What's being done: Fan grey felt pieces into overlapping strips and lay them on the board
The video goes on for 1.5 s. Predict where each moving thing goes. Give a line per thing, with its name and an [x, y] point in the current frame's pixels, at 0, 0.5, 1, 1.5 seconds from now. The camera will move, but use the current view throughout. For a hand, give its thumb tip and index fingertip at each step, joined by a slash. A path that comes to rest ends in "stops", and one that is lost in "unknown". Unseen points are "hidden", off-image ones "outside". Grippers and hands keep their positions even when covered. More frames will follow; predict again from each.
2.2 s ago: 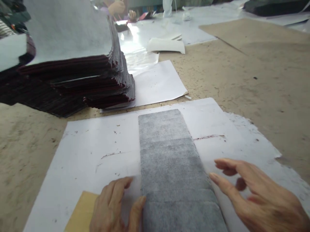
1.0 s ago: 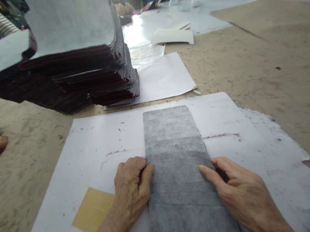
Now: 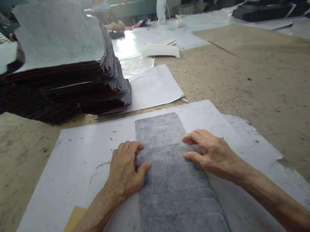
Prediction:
fanned strip of grey felt pieces: [170, 175] [169, 175] [172, 177] [176, 197]
left hand: [146, 161]/[143, 151] [145, 154]/[143, 153] [152, 195]/[146, 194] [154, 221]/[148, 225]
right hand: [187, 152]/[185, 143] [186, 147]/[186, 139] [186, 150]/[183, 139] [186, 153]/[194, 152]

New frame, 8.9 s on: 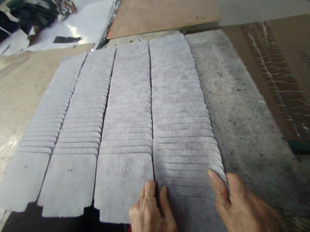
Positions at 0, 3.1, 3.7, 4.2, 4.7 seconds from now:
fanned strip of grey felt pieces: [185, 155] [161, 103] stops
small bunch of grey felt pieces: hidden outside [252, 126] [261, 72] [236, 73]
right hand: [211, 177]/[222, 188] outside unknown

